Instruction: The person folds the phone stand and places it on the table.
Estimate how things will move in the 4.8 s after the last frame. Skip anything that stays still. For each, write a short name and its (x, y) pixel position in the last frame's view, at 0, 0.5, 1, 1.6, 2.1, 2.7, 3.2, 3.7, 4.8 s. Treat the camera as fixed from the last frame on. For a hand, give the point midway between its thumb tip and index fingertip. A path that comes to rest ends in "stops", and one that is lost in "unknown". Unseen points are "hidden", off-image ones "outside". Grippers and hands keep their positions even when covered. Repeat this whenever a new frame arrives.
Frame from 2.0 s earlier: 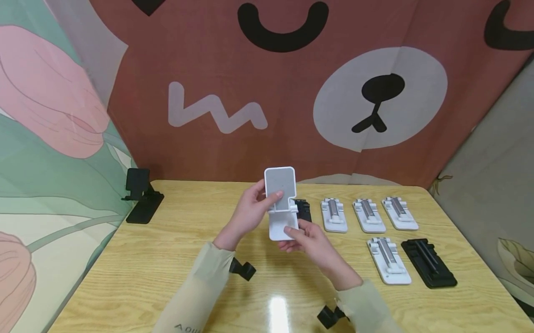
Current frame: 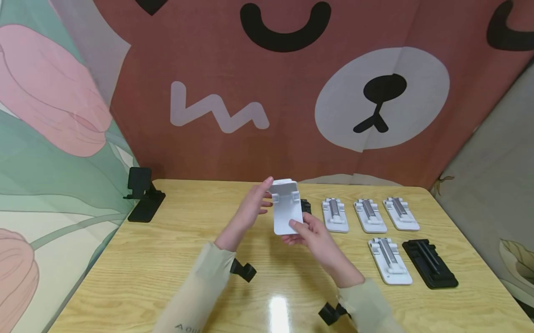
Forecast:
white folding phone stand: (286, 206) (290, 207) (292, 206) (293, 206) (294, 206) (294, 208) (296, 208) (301, 211) (331, 233)
left hand: (274, 183) (281, 199) (285, 204) (286, 204) (289, 208) (289, 215) (286, 210) (257, 194) (167, 164)
right hand: (291, 220) (293, 215) (302, 209) (302, 208) (301, 211) (302, 214) (303, 213) (309, 216) (342, 237)

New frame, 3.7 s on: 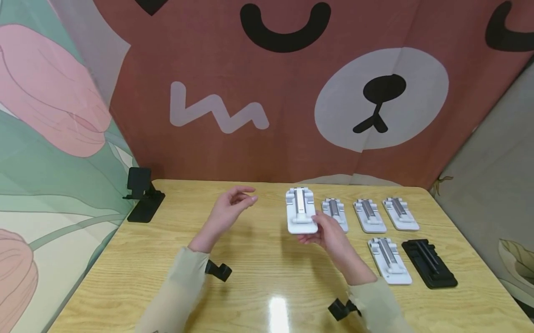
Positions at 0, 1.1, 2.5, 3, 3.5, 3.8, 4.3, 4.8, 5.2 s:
white folding phone stand: (301, 211) (331, 232) (344, 254) (344, 253) (344, 254) stops
black folding phone stand: (144, 195) (144, 195) hidden (148, 196) (156, 187) (167, 180) (177, 175) (186, 172) (194, 171)
left hand: (257, 195) (167, 164) unknown
right hand: (309, 216) (342, 237) (354, 265) (354, 265) (357, 263) (359, 262) (359, 262) (359, 259) (356, 247)

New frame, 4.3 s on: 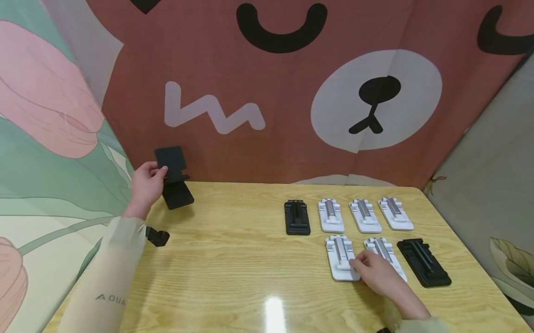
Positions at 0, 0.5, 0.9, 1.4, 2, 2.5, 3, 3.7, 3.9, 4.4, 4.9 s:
black folding phone stand: (174, 178) (183, 174) (192, 173) (210, 178) (229, 183) (242, 189) (255, 193) (276, 202) stops
left hand: (164, 165) (174, 162) (185, 161) (203, 167) (220, 172) (232, 178) (246, 183) (267, 192) (271, 192) (276, 192) (277, 194)
right hand: (355, 262) (355, 259) (352, 247) (338, 236) (324, 227) (313, 224) (301, 223) (291, 223) (290, 224) stops

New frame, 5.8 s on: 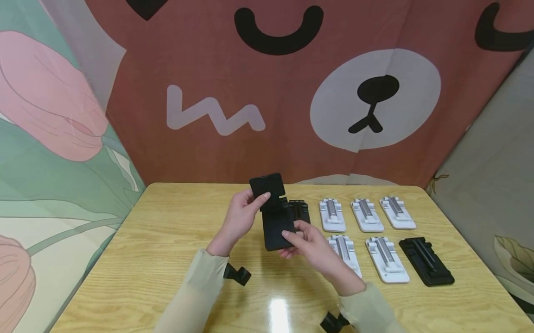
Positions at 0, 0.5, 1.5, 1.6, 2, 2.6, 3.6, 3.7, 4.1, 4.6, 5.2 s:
black folding phone stand: (274, 212) (276, 212) (279, 209) (280, 209) (292, 205) (293, 205) (294, 210) (294, 211) (292, 215) (300, 229) (302, 248)
left hand: (273, 194) (270, 187) (266, 181) (267, 182) (283, 203) (287, 207) (290, 219) (289, 220) (287, 226) (286, 222) (274, 208)
right hand: (284, 232) (287, 230) (291, 225) (292, 224) (300, 213) (307, 203) (306, 211) (306, 211) (303, 217) (311, 230) (311, 247)

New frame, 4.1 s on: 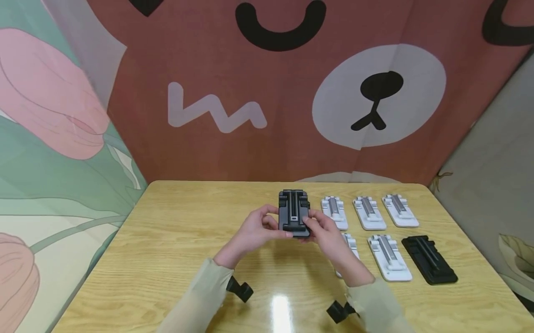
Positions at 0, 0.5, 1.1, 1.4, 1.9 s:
black folding phone stand: (294, 214) (302, 227) (304, 246) (305, 252) hidden
left hand: (289, 224) (288, 220) (276, 207) (268, 199) unknown
right hand: (305, 215) (312, 228) (313, 246) (315, 250) unknown

